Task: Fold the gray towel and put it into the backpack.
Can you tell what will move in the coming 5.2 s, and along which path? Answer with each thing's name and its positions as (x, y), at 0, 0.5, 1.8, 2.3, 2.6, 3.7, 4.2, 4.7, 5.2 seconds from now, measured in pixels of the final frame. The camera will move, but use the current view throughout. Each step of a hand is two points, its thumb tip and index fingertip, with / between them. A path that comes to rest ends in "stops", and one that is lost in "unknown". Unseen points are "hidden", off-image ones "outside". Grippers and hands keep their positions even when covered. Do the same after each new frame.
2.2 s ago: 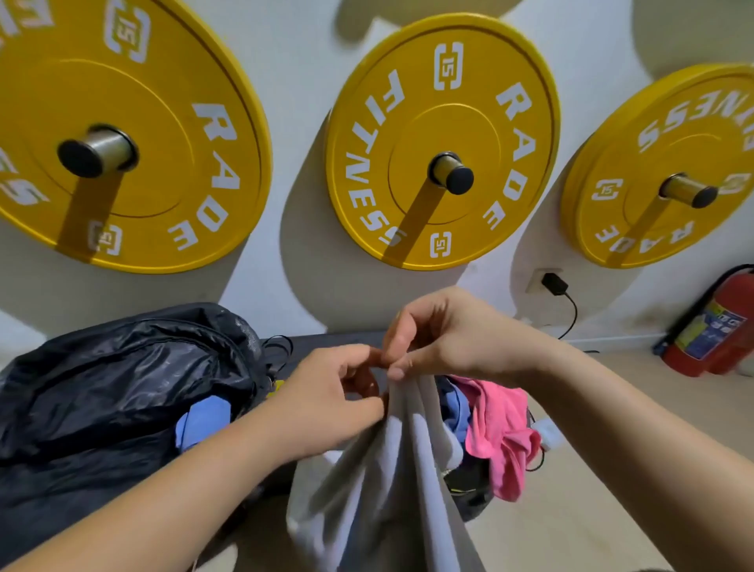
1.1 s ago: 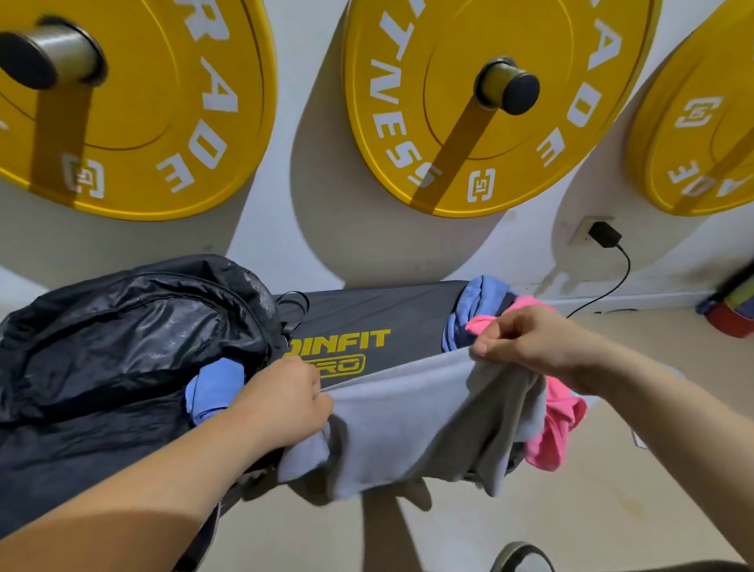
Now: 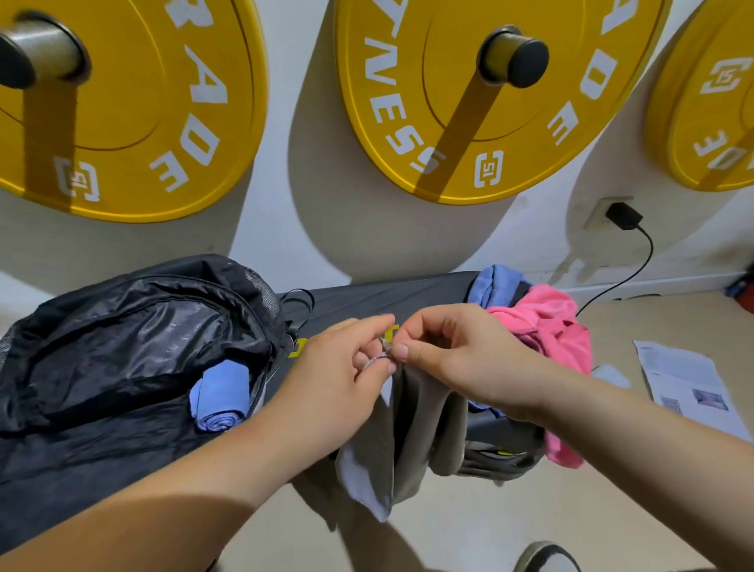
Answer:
gray towel: (395, 434) (371, 389) (387, 424) (390, 433) (384, 439) (366, 385) (406, 359) (415, 386) (378, 295)
left hand: (388, 361)/(406, 331) (284, 308)/(295, 315) (377, 345)/(397, 333) (378, 345)/(388, 341) (377, 355)/(375, 336) (278, 291)/(287, 291) (269, 300)/(282, 298) (278, 337)/(308, 323) (247, 237)/(264, 226)
right hand: (394, 344)/(394, 355) (435, 355)/(456, 372) (381, 335)/(384, 344) (393, 348)/(376, 352) (392, 379)/(355, 351) (450, 373)/(467, 372) (496, 290)/(490, 304) (505, 285)/(513, 305) (496, 220)/(493, 228)

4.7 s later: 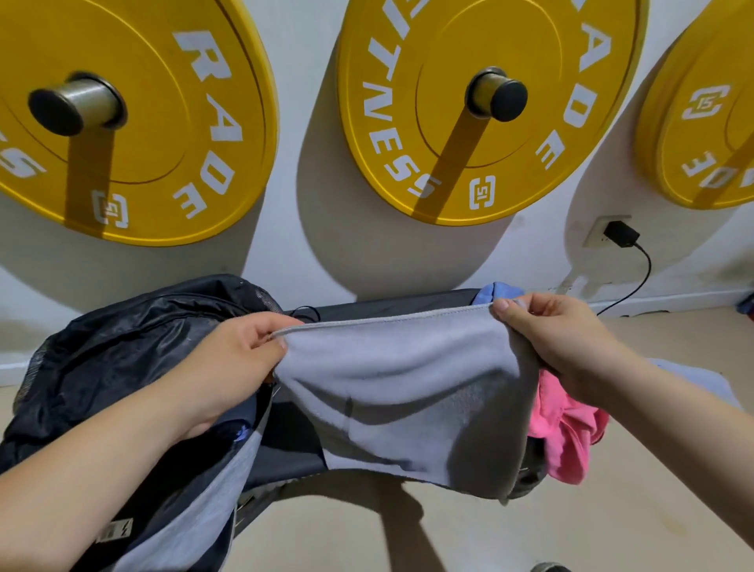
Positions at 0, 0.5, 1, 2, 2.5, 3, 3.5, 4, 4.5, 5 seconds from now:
gray towel: (406, 395) (372, 309) (372, 363) (374, 404) (376, 409) (388, 381) (394, 350) (386, 380) (382, 375) (382, 375)
left hand: (281, 349)/(309, 336) (255, 258)/(271, 248) (278, 398)/(286, 404) (287, 364)/(300, 363) (309, 388)/(318, 373) (334, 315)/(343, 304) (389, 394)/(374, 381) (345, 433)/(345, 421) (364, 449)/(363, 437) (356, 419)/(357, 419)
right hand: (491, 300)/(499, 319) (481, 241)/(477, 248) (471, 388)/(477, 397) (443, 358)/(449, 364) (421, 371)/(427, 363) (447, 388)/(447, 390) (439, 380)/(456, 392) (434, 431)/(445, 441) (397, 473)/(406, 439) (408, 417)/(415, 419)

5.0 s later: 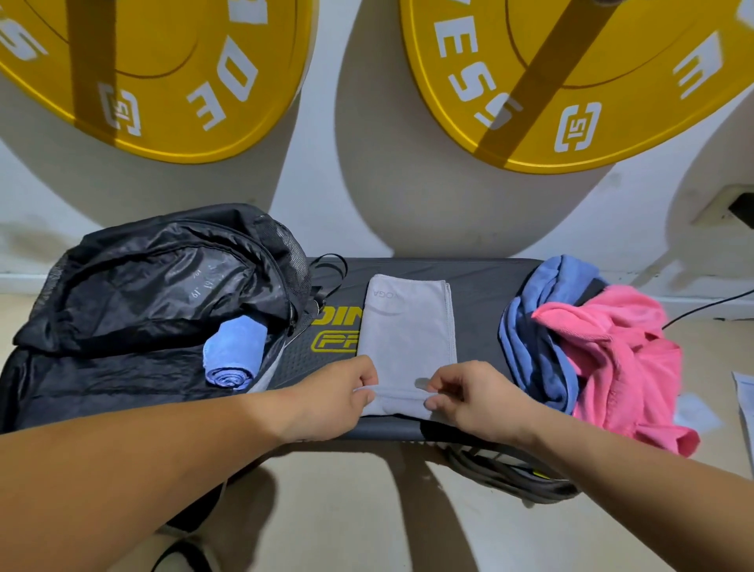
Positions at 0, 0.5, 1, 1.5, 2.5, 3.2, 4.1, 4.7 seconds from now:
gray towel: (408, 344) (406, 345) (405, 348) (406, 351) (399, 363) (396, 357) (394, 365) (402, 386)
left hand: (370, 390)/(371, 391) (354, 404)/(371, 406) (372, 406)/(376, 403) (360, 392)/(362, 393) (363, 391)/(361, 389) (366, 388)/(367, 381) (366, 378)/(372, 350) (370, 394)/(363, 384)
right hand: (432, 398)/(440, 403) (426, 407)/(433, 404) (429, 407)/(423, 400) (430, 381)/(446, 383) (431, 378)/(439, 379) (428, 387)/(428, 361) (419, 381)/(421, 346) (422, 366)/(426, 361)

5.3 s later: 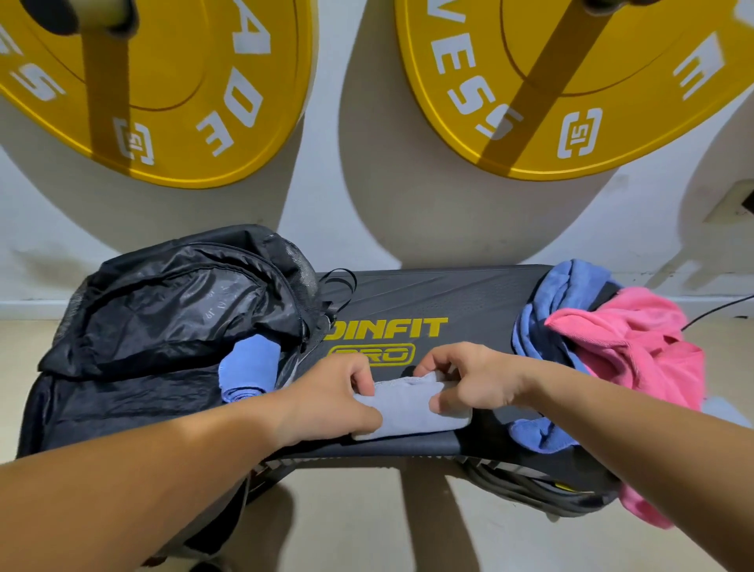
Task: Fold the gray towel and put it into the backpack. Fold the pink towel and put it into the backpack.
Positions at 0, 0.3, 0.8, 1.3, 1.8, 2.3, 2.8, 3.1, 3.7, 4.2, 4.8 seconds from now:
gray towel: (406, 407) (316, 386) (136, 417) (181, 397) (210, 377) (204, 371) stops
pink towel: (630, 344) (630, 344) (630, 344) (630, 344) (630, 344) (630, 344) (682, 391) (676, 309) hidden hidden hidden
left hand: (369, 423)/(364, 399) (288, 418)/(289, 373) (125, 432)/(118, 406) (161, 411)/(166, 391) (194, 365)/(190, 383) (370, 320)/(377, 335) (482, 362)/(483, 368) (471, 355)/(478, 330) (407, 244)/(419, 247) (416, 295)/(402, 333) (447, 361)/(459, 320)
right hand: (435, 404)/(421, 382) (340, 374)/(331, 356) (237, 347)/(247, 321) (238, 316)/(250, 311) (229, 324)/(243, 317) (399, 309)/(406, 299) (579, 333)/(587, 341) (586, 208)/(592, 232) (552, 97)/(568, 158) (468, 302)/(463, 321) (474, 316)/(466, 348)

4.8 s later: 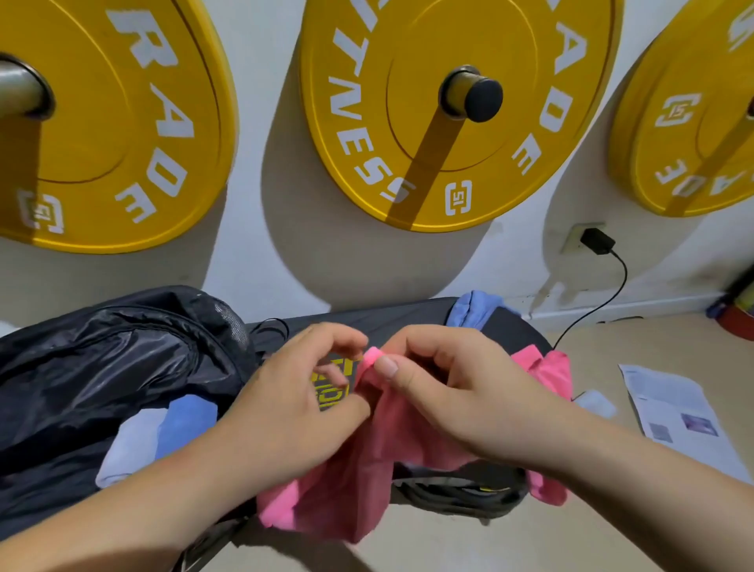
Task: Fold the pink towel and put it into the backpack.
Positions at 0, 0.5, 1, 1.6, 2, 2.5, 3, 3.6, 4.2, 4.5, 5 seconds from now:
pink towel: (365, 454) (412, 441) (379, 426) (380, 452) (359, 440) (341, 453) (320, 477) (338, 483) (281, 440) (311, 439) (290, 422)
left hand: (367, 394)/(373, 361) (316, 365)/(333, 369) (244, 389)/(260, 390) (331, 364)/(333, 380) (325, 358)/(323, 381) (360, 357)/(376, 362) (354, 354)/(383, 356) (352, 361)/(375, 370) (313, 297)/(321, 305) (266, 296)/(276, 302) (305, 315)/(317, 318)
right hand: (381, 358)/(378, 383) (446, 316)/(451, 341) (512, 315)/(515, 343) (407, 339)/(418, 362) (404, 371)/(395, 343) (376, 386)/(354, 358) (367, 356)/(382, 366) (371, 363)/(362, 350) (358, 411)/(386, 411) (390, 419)/(432, 415) (383, 388)/(385, 379)

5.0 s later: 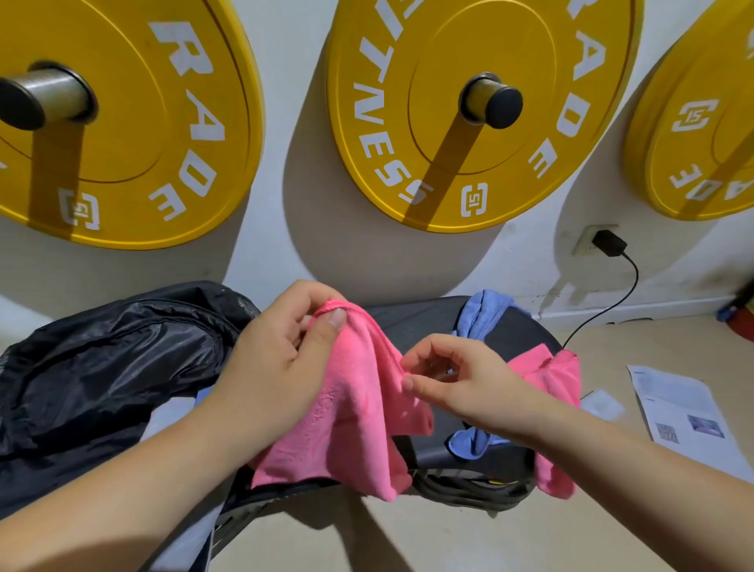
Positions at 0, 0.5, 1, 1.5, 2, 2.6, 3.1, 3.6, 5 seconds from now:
pink towel: (348, 407) (349, 406) (364, 388) (374, 370) (375, 413) (366, 430) (357, 424) (358, 392) (359, 389)
left hand: (338, 313)/(350, 316) (306, 291)/(317, 296) (276, 303)/(284, 315) (255, 301)/(264, 307) (274, 322)/(277, 327) (256, 324)/(266, 333) (276, 345)/(278, 353) (299, 319)/(295, 312) (270, 455)/(277, 459)
right hand: (404, 382)/(407, 373) (384, 422)/(396, 424) (473, 336)/(477, 351) (495, 310)/(522, 306) (496, 320)/(493, 313) (495, 336)/(483, 312) (448, 350)/(443, 355) (427, 317)/(418, 306) (443, 433)/(441, 431)

